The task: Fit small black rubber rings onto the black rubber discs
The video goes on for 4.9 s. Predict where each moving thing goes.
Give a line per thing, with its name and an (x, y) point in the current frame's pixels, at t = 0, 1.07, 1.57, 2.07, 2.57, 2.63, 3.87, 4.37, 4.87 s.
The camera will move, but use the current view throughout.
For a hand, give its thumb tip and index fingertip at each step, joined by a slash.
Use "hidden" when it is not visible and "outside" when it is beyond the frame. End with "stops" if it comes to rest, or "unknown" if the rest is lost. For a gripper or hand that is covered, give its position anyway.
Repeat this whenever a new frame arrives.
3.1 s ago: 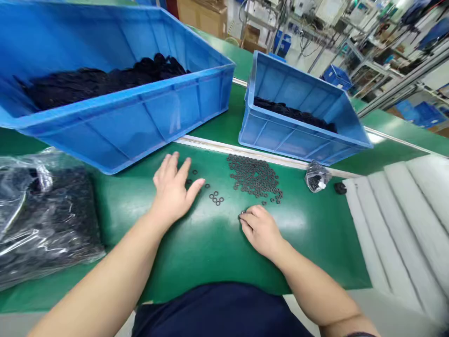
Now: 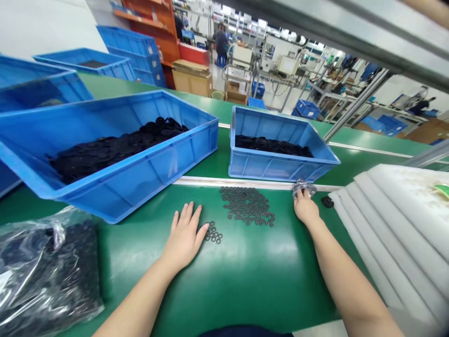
handful of small black rubber rings: hidden hidden hidden hidden (258, 243) (247, 249) (244, 252) (242, 248) (223, 236)
left hand: (206, 224)/(201, 207) (211, 229)/(202, 209) (210, 227)/(201, 208) (210, 230)/(201, 209) (240, 270)/(243, 251) (240, 271)/(244, 253) (230, 254)/(230, 260) (217, 250)/(217, 255) (212, 248)/(210, 250)
right hand: (296, 197)/(299, 189) (298, 200)/(295, 202) (291, 199)/(295, 201) (291, 205)/(293, 206) (256, 247)/(257, 245) (248, 252)/(250, 250) (253, 236)/(250, 236) (239, 236)/(236, 236) (222, 237)/(221, 238)

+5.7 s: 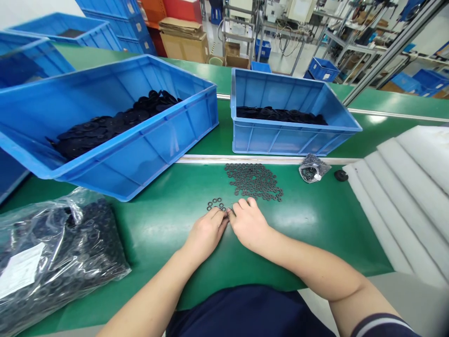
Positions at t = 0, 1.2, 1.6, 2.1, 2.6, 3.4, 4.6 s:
handful of small black rubber rings: (229, 213) (263, 215) (253, 226) (252, 221) (251, 221) (224, 210) (254, 206)
left hand: (227, 218)/(227, 221) (241, 220)/(248, 209) (241, 211)/(250, 202) (246, 213)/(245, 217) (232, 228)/(231, 234) (209, 216)/(211, 219) (221, 217)/(222, 215)
right hand: (232, 217)/(230, 211) (260, 216)/(257, 214) (252, 220)/(250, 221) (255, 218)/(252, 220) (253, 214)/(250, 216) (225, 211)/(224, 212) (254, 204)/(253, 204)

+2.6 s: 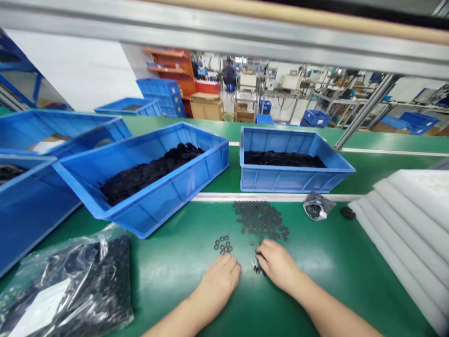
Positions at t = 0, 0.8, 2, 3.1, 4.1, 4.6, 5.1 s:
handful of small black rubber rings: (258, 262) (231, 249) (261, 245) (258, 261) (262, 250) (253, 259) (251, 256)
left hand: (239, 270)/(237, 277) (217, 255)/(219, 259) (228, 257)/(229, 255) (247, 266)/(251, 255) (256, 270)/(255, 273) (224, 251)/(223, 250) (224, 253)/(223, 256)
right hand: (260, 255)/(257, 257) (232, 250)/(231, 251) (260, 243)/(260, 243) (256, 263)/(254, 264) (261, 252)/(255, 252) (251, 260)/(250, 258) (251, 259)/(249, 258)

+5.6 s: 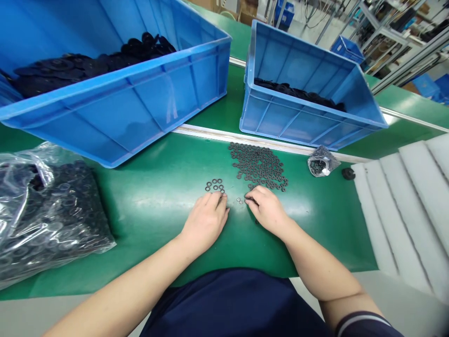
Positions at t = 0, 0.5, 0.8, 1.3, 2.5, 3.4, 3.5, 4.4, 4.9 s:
handful of small black rubber rings: (249, 198) (257, 192) (248, 193) (224, 186) (246, 197) (241, 195) (241, 193) (231, 191) (223, 193)
left hand: (228, 210)/(229, 198) (239, 211)/(244, 198) (233, 207)/(234, 208) (212, 197)/(216, 196) (210, 194)/(210, 195) (219, 190)/(219, 189) (220, 189)/(219, 189) (216, 195)/(218, 194) (219, 198)/(219, 195)
right hand: (247, 200)/(244, 200) (254, 192)/(251, 191) (245, 193)/(241, 194) (222, 189)/(220, 189) (245, 200)/(245, 197) (241, 196)/(240, 197) (242, 195)/(240, 194) (231, 191)/(229, 194) (225, 200)/(222, 190)

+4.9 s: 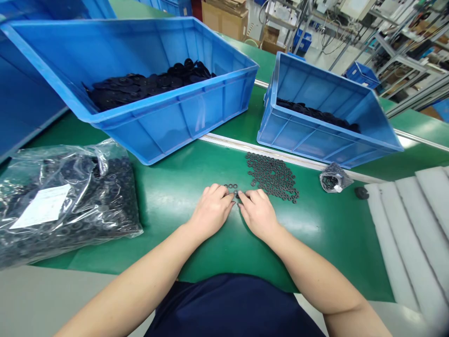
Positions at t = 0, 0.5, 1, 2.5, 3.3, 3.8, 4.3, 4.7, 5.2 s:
handful of small black rubber rings: (239, 198) (240, 200) (239, 198) (240, 200) (270, 218) (269, 219) (269, 217) (271, 216) (275, 209)
small bunch of black rubber discs: (232, 190) (233, 191) (233, 189) (232, 188) (230, 188) (230, 188) (237, 185) (254, 205) (253, 203)
left hand: (234, 201)/(235, 199) (235, 201)/(235, 200) (235, 202)/(237, 197) (235, 201)/(238, 196) (260, 207)/(258, 200) (265, 200)/(258, 202) (243, 196)/(242, 193) (259, 213)/(259, 195) (255, 208)/(254, 192)
right hand: (240, 205)/(238, 195) (239, 208)/(237, 198) (240, 206)/(237, 198) (238, 210)/(237, 199) (267, 224)/(268, 221) (267, 222)/(267, 223) (270, 220)/(268, 223) (270, 219)/(269, 218) (273, 211)/(272, 213)

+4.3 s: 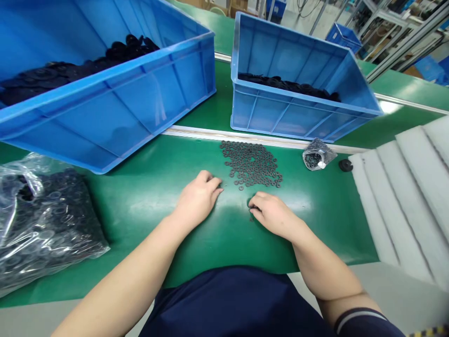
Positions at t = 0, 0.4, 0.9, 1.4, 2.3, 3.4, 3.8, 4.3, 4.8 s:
handful of small black rubber rings: (252, 206) (254, 205) (257, 196) (256, 204) (257, 200) (250, 195) (269, 202) (259, 205) (257, 198)
small bunch of black rubber discs: (213, 179) (235, 196) (233, 195) (236, 194) stops
left hand: (221, 189)/(220, 186) (240, 204)/(239, 185) (234, 200)/(231, 183) (237, 200)/(238, 193) (260, 226)/(256, 226) (224, 202)/(225, 202) (227, 199)/(227, 200) (235, 199)/(238, 198) (233, 199)/(235, 200)
right hand: (253, 209)/(251, 212) (253, 208)/(252, 207) (256, 199)/(255, 201) (257, 209)/(252, 207) (255, 201)/(253, 202) (241, 198)/(246, 200) (264, 209)/(265, 207) (257, 205)/(256, 209) (254, 200)/(252, 201)

